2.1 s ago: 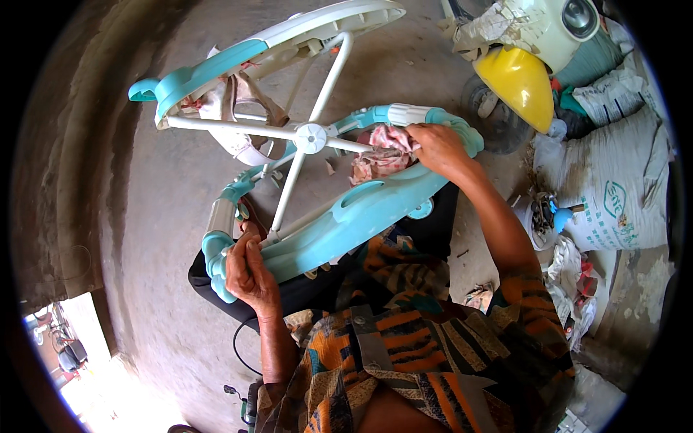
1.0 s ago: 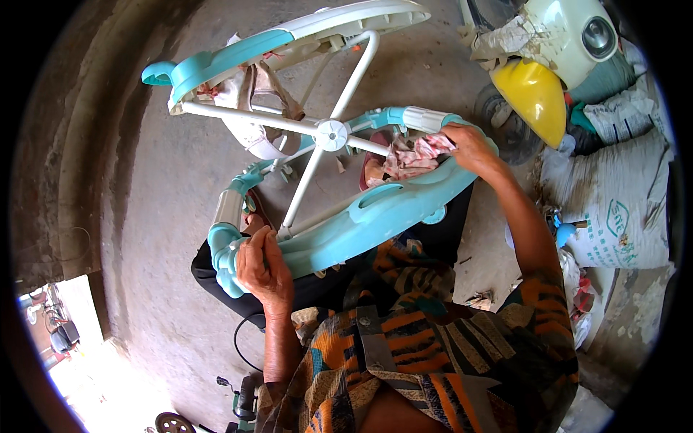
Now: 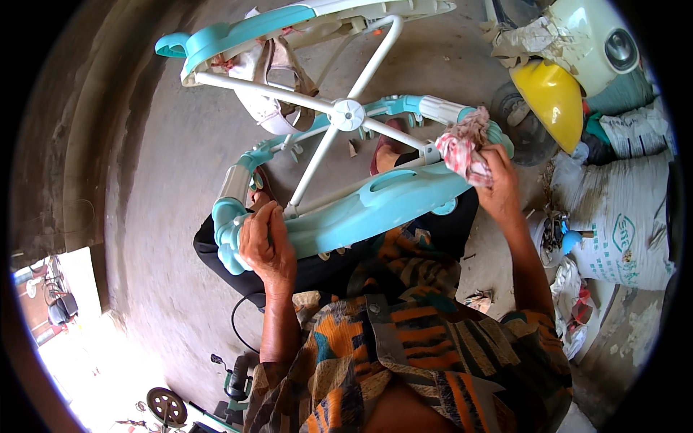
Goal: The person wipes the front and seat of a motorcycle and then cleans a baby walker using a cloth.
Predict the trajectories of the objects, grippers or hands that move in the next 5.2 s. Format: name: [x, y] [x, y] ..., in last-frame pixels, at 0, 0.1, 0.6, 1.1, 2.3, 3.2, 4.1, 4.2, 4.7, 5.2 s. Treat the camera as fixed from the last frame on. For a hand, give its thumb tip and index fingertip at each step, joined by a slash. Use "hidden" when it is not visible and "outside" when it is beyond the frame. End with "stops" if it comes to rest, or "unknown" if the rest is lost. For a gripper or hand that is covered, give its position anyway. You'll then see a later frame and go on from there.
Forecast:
turquoise and white baby walker: [348, 115] [348, 115] [346, 114] [347, 112] [341, 110] [306, 94] [276, 70] [273, 67] [272, 60] [276, 52]
pink and white checked cloth: [466, 147] [458, 153] [367, 186] [279, 191] [463, 161] [430, 113] [387, 73] [380, 72] [357, 94] [340, 112]
left hand: [276, 212]/[273, 206] [275, 212]/[272, 206] [260, 222]/[261, 205] [220, 248]/[231, 206] [282, 210]/[277, 199] [235, 176]/[234, 170] [256, 149]/[249, 121] [247, 144]/[242, 118] [218, 134]/[226, 108] [208, 131]/[192, 108]
right hand: [476, 172]/[480, 155] [464, 180]/[469, 164] [359, 218]/[361, 210] [257, 268]/[251, 256] [473, 189]/[483, 172] [449, 130]/[453, 117] [408, 93]/[418, 88] [403, 95]/[411, 87] [377, 119]/[388, 107] [362, 132]/[374, 129]

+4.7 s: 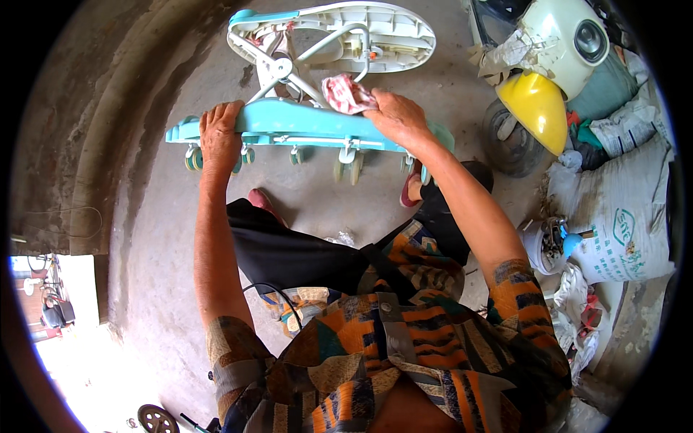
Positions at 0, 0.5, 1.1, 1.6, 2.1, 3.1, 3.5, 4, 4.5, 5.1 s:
turquoise and white baby walker: [281, 69] [285, 61] [289, 60] [291, 61] [290, 60] [292, 59] [289, 61] stops
pink and white checked cloth: [348, 94] [334, 107] [339, 101] [341, 104] [341, 103] [343, 105] [340, 108] [340, 102] [317, 96] [343, 96]
left hand: [233, 127]/[242, 104] [225, 121]/[216, 98] [301, 150]/[328, 150] [245, 176]/[263, 168] [297, 158]/[323, 159] [311, 181]/[305, 162] [352, 215]/[352, 204] [339, 137]/[333, 99] [298, 99]/[301, 97] [334, 107]/[329, 101]
right hand: [364, 113]/[375, 106] [351, 122]/[361, 121] [353, 119]/[361, 115] [351, 121]/[361, 117] [352, 119]/[361, 113] [352, 122]/[361, 113] [351, 122]/[362, 117] [356, 123]/[360, 116] [348, 122]/[349, 109] [349, 129]/[345, 111]

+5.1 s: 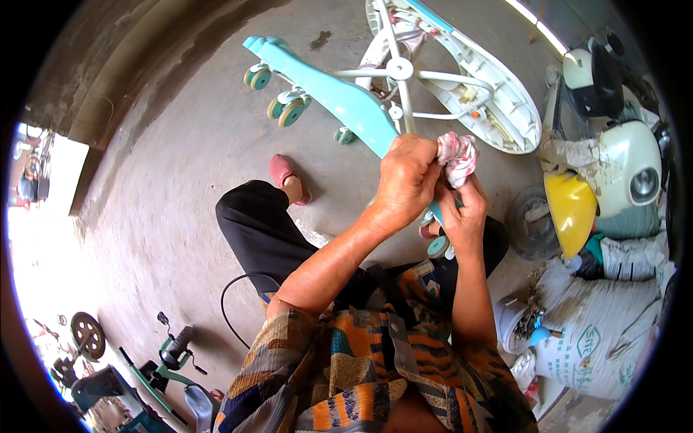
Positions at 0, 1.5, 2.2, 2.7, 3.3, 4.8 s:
turquoise and white baby walker: [400, 70] [409, 61] [411, 68] [410, 69] [409, 69] [417, 63]
pink and white checked cloth: [456, 157] [375, 152] [369, 171] [365, 176] [356, 200] [358, 183]
left hand: [440, 162]/[439, 154] [398, 169]/[404, 173] [378, 174]/[391, 180] [367, 181]/[378, 179] [341, 216]/[350, 215] [347, 172]/[358, 161]
right hand: [438, 186]/[444, 167] [423, 174]/[435, 153] [414, 183]/[431, 161] [414, 183]/[429, 162] [416, 182]/[431, 161] [425, 170]/[437, 151]

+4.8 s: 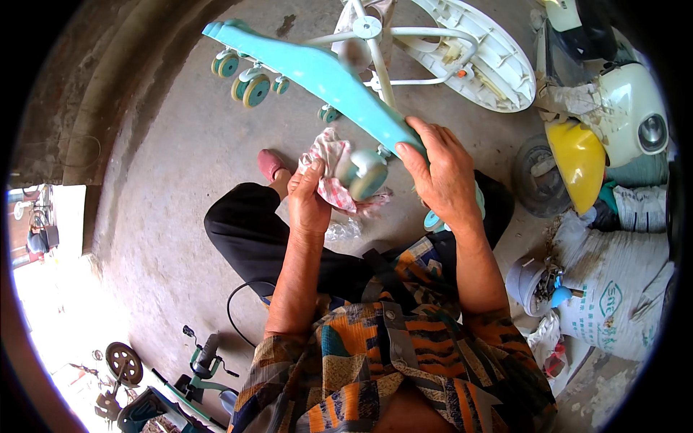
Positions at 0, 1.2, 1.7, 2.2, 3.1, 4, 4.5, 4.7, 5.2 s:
pink and white checked cloth: [336, 171] [323, 164] [338, 167] [320, 176] [403, 199] [402, 203] [393, 195] [396, 195] [417, 204]
left hand: [320, 162]/[332, 147] [313, 159]/[319, 143] [320, 163]/[335, 142] [334, 175]/[344, 176] [407, 164]/[406, 171] [399, 191]/[402, 177] [387, 167]/[392, 156] [389, 173]/[391, 156] [419, 191]/[421, 185]

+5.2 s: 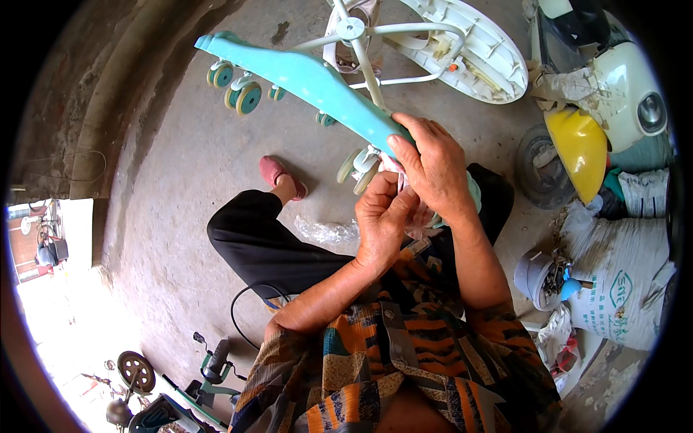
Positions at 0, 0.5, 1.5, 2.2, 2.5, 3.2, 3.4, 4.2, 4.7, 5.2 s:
pink and white checked cloth: [409, 200] [402, 186] [411, 227] [361, 176] [369, 184] [385, 189] [392, 196] [354, 216] [370, 160] [348, 165]
left hand: [410, 188]/[412, 181] [421, 195]/[423, 183] [416, 177]/[419, 175] [316, 129]/[325, 125] [349, 140]/[345, 121] [358, 139]/[362, 125] [376, 162]/[379, 146] [334, 189]/[337, 180] [356, 112]/[360, 101] [333, 124]/[333, 115]
right hand: [394, 140]/[401, 118] [394, 139]/[399, 118] [390, 143]/[398, 121] [388, 141]/[395, 119] [389, 140]/[395, 118] [395, 141]/[400, 119] [392, 142]/[401, 120] [388, 141]/[396, 121] [386, 144]/[394, 130] [368, 175]/[379, 142]

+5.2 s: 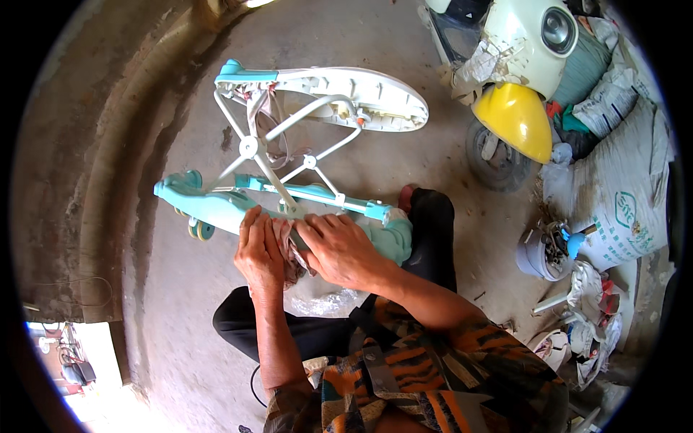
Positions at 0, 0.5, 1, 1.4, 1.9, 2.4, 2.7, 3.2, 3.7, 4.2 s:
turquoise and white baby walker: [249, 147] [242, 153] [242, 159] [238, 156] [239, 163] [234, 177] [233, 181] [231, 181] [231, 181] [226, 189]
pink and white checked cloth: [290, 249] [278, 258] [253, 274] [244, 263] [238, 267] [239, 278] [240, 282] [268, 302] [340, 297] [325, 290]
left hand: [267, 223]/[266, 215] [258, 233]/[257, 227] [235, 248]/[235, 243] [227, 239]/[227, 234] [226, 246]/[225, 243] [223, 260]/[225, 256] [225, 266]/[226, 264] [252, 294]/[256, 289] [322, 290]/[330, 286] [222, 280]/[206, 277]
right hand: [308, 251]/[304, 223] [318, 276]/[313, 241] [348, 232]/[349, 199] [409, 175]/[413, 145] [408, 176]/[416, 149] [399, 205]/[408, 170] [398, 211]/[407, 173] [375, 242]/[386, 201] [337, 302]/[332, 267] [322, 285]/[318, 272]

